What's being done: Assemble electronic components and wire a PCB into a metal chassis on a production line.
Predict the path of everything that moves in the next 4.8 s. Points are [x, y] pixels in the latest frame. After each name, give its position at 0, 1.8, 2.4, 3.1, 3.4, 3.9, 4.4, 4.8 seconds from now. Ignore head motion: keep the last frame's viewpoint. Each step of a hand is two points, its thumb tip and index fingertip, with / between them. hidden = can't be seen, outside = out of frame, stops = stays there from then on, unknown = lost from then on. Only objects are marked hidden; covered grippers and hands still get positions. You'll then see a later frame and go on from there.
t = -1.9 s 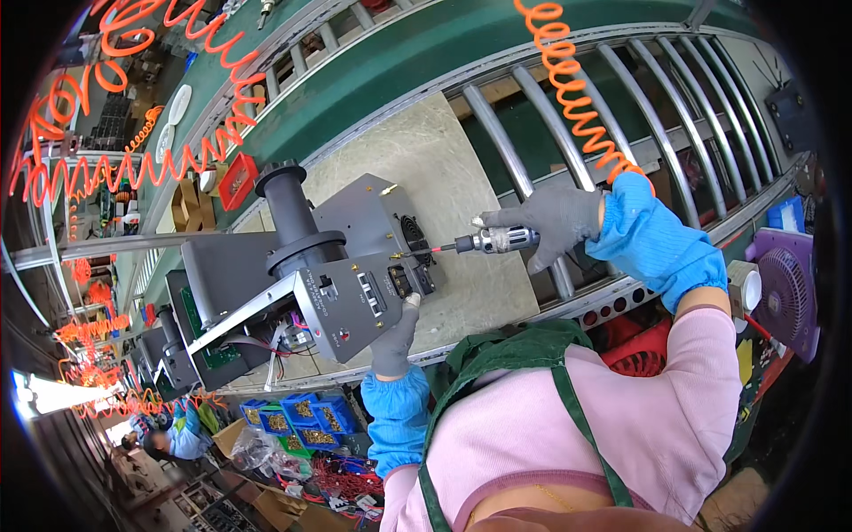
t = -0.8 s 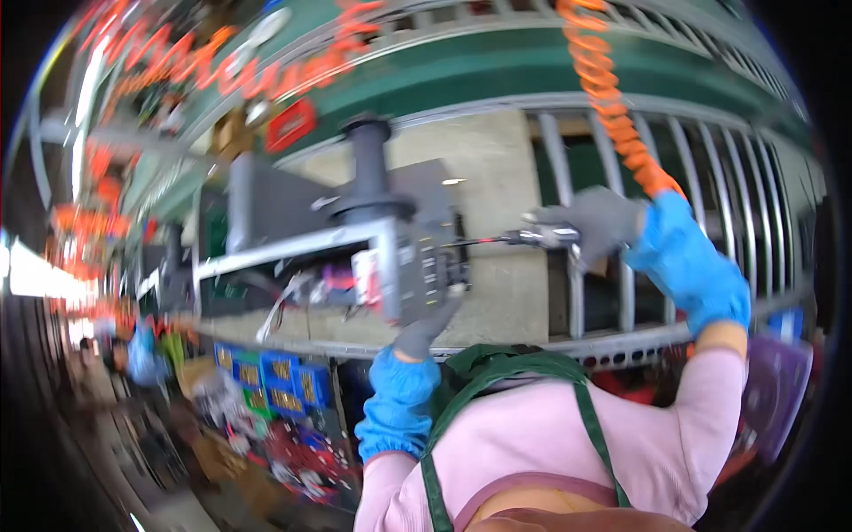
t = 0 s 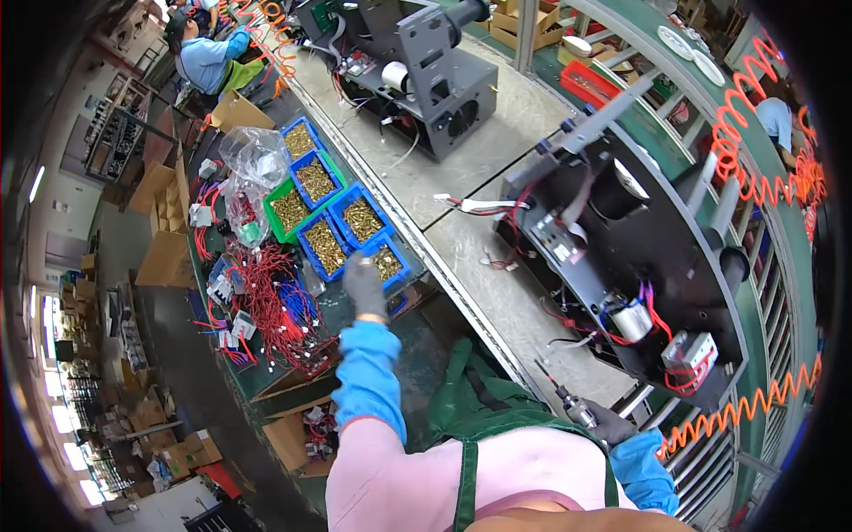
pneumatic screwdriver: [580, 412] [495, 323] [484, 335] [509, 344] [561, 381] [626, 438] [638, 425] [639, 430]
brass screw: hidden hidden hidden hidden [498, 282] [596, 344] [606, 338] [610, 346]
left hand: [367, 264]/[362, 253] [421, 243]/[434, 246] [417, 270]/[430, 267] [339, 296]/[336, 293] [417, 295]/[421, 287] [636, 372]/[634, 367] [640, 374]/[632, 373] [631, 378]/[628, 374]
right hand: [580, 440]/[574, 402] [494, 374]/[506, 301] [487, 381]/[491, 315] [506, 391]/[517, 319] [555, 431]/[570, 356] [608, 475]/[645, 407] [625, 466]/[647, 401] [627, 472]/[649, 406]

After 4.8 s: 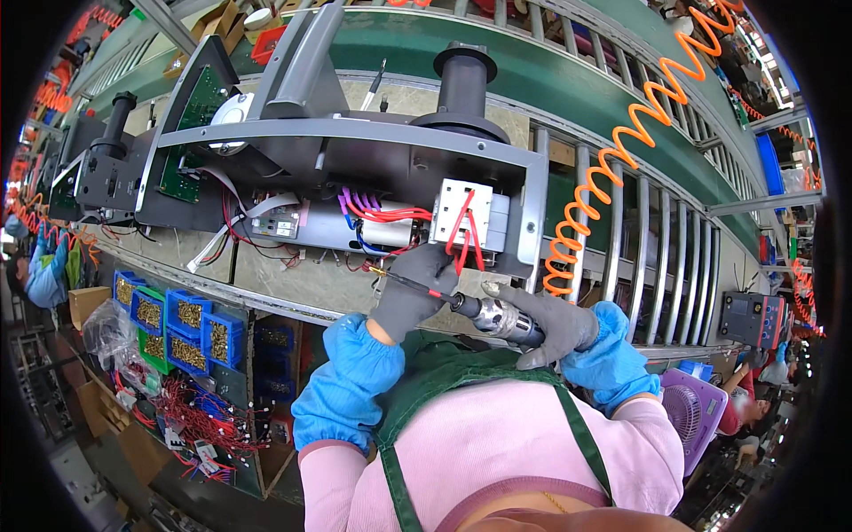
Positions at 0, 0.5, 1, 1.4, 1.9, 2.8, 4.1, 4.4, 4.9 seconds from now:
dark gray metal chassis: [346, 180] [326, 168] [331, 174] [330, 171] [324, 172] [342, 179] [360, 173] [357, 183] [376, 207]
pneumatic screwdriver: [499, 318] [561, 318] [565, 290] [565, 285] [562, 283] hidden hidden hidden hidden
brass screw: [375, 270] [461, 279] [472, 261] [471, 261] hidden hidden hidden hidden hidden
left hand: [450, 271]/[448, 267] [462, 276]/[451, 262] [466, 270]/[455, 265] [467, 268]/[456, 259] [466, 269]/[455, 267] [397, 312]/[407, 299] [261, 229]/[257, 218] [240, 247]/[236, 234] [251, 221]/[250, 216]
right hand: [524, 370]/[492, 285] [579, 357]/[554, 291] [586, 325]/[560, 265] [586, 317]/[562, 259] [583, 316]/[559, 260] [519, 411]/[523, 405] [457, 260]/[466, 234] [471, 277]/[479, 247] [487, 237]/[496, 246]

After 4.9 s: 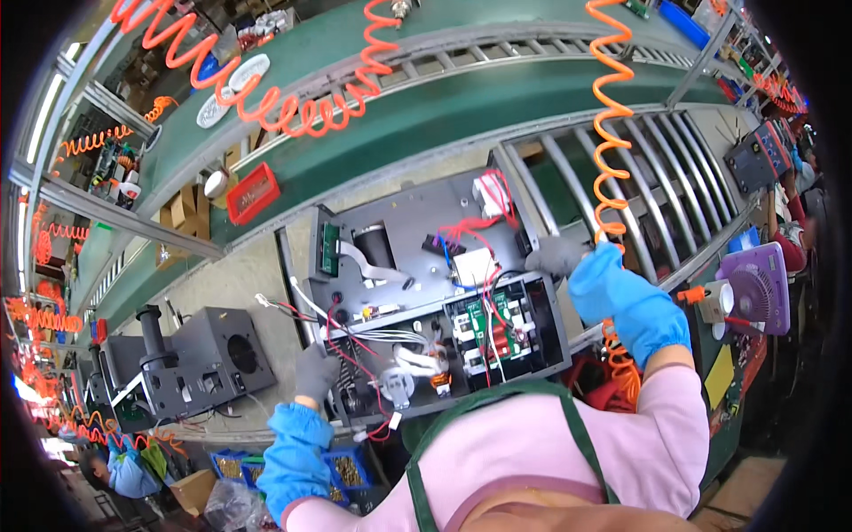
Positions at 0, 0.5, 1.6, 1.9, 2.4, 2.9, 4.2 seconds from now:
red-handled brush: [743, 322] [743, 322] [732, 328] [735, 330] [727, 308] [725, 331] [641, 133]
black rectifier block with wires: [439, 245] [434, 237] hidden hidden hidden hidden [443, 207]
left hand: [331, 360]/[326, 356] [386, 275]/[388, 248] [389, 251]/[384, 241] [399, 255]/[392, 245] [409, 270]/[400, 255] [436, 272]/[422, 256] [449, 217]/[449, 228]
right hand: [528, 265]/[538, 267] [450, 234]/[453, 229] [726, 326]/[732, 322] [742, 316]/[742, 322] [724, 299]/[726, 298] [731, 312]/[726, 312] [674, 140]/[656, 126]

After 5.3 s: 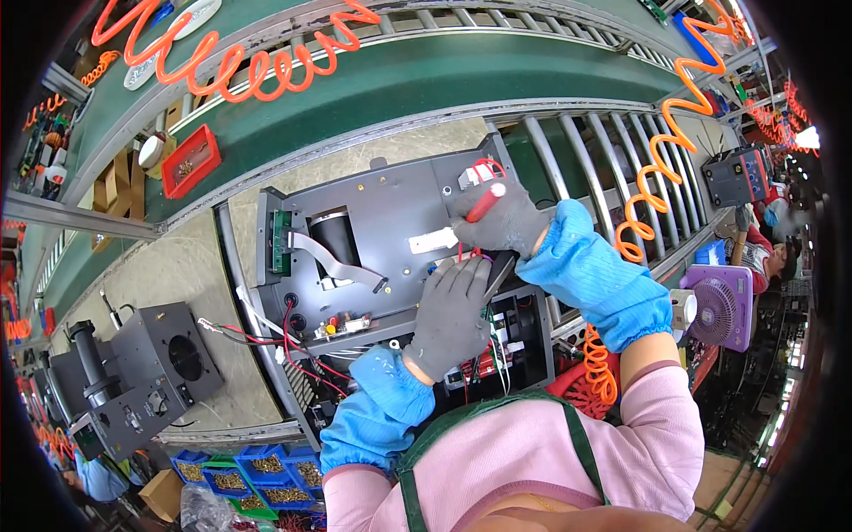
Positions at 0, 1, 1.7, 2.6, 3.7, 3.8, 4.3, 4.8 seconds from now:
red-handled brush: [479, 209] [568, 179] [746, 325] [682, 342] [573, 210] [574, 211] [584, 206] [602, 207]
black rectifier block with wires: [499, 275] [483, 252] [402, 213] [397, 205] [435, 232] stops
left hand: [474, 316]/[486, 261] [455, 285]/[463, 247] [419, 247]/[391, 225] [407, 243]/[389, 233] [449, 241]/[446, 227] stops
right hand: [459, 225]/[467, 221] [533, 177]/[514, 171] [758, 344]/[756, 329] [691, 332]/[689, 328] [548, 214]/[537, 218] [546, 214]/[535, 216] [558, 213]/[551, 214] [580, 211]/[572, 207]

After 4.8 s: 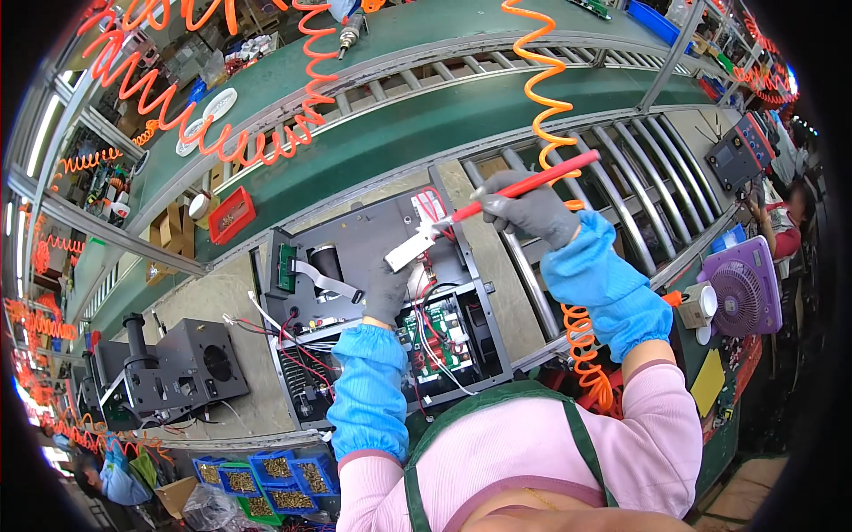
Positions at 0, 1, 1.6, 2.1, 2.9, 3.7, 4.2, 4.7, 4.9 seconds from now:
red-handled brush: [509, 194] [490, 205] [497, 203] [502, 195] [518, 187] [740, 350] hidden hidden hidden
black rectifier block with wires: [407, 251] [407, 253] [407, 252] [406, 251] [400, 245] [352, 233] [356, 231] [383, 221] [380, 232]
left hand: [415, 262]/[409, 249] [414, 263]/[410, 250] [413, 264]/[410, 249] [410, 266]/[409, 250] [408, 265]/[412, 258] [374, 244]/[361, 250] [384, 252]/[356, 257] [407, 248]/[386, 238] [382, 294]/[366, 268]
right hand: [485, 202]/[481, 201] [460, 210]/[462, 218] [459, 211]/[460, 219] [465, 200]/[467, 209] [490, 193]/[484, 197] [727, 331]/[728, 332] [694, 329]/[698, 327] [600, 264]/[593, 252] [461, 325]/[453, 318]

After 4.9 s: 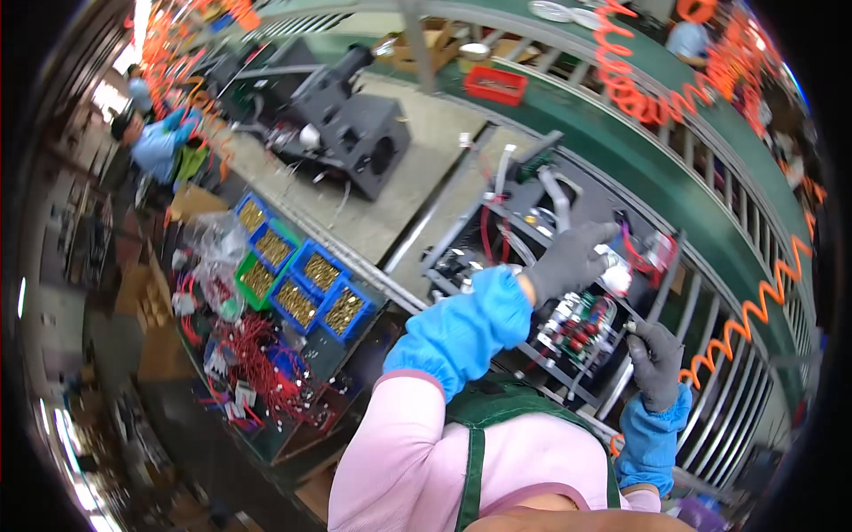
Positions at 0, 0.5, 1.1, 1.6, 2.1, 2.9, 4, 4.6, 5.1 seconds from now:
black rectifier block with wires: [622, 222] [622, 222] [622, 222] [622, 222] [622, 222] [622, 222] [622, 222] [619, 226] [631, 295]
small rectangular metal plate: hidden hidden [288, 334] [383, 269] [450, 256] [656, 256] [694, 274] [702, 260] [624, 233]
left hand: [608, 261]/[614, 234] [298, 337]/[287, 339] [293, 340]/[276, 342] [376, 294]/[374, 271] [328, 272]/[325, 269] [304, 270]/[307, 267] [347, 181]/[357, 173] [622, 233]/[606, 241] [602, 298]/[626, 282]
right hand: [634, 339]/[636, 329] [554, 273]/[551, 262] [523, 249]/[518, 239] [416, 285]/[409, 263] [472, 275]/[479, 259] [673, 283]/[664, 258] [709, 306]/[689, 271] [703, 285]/[696, 261] [639, 256]/[637, 244]

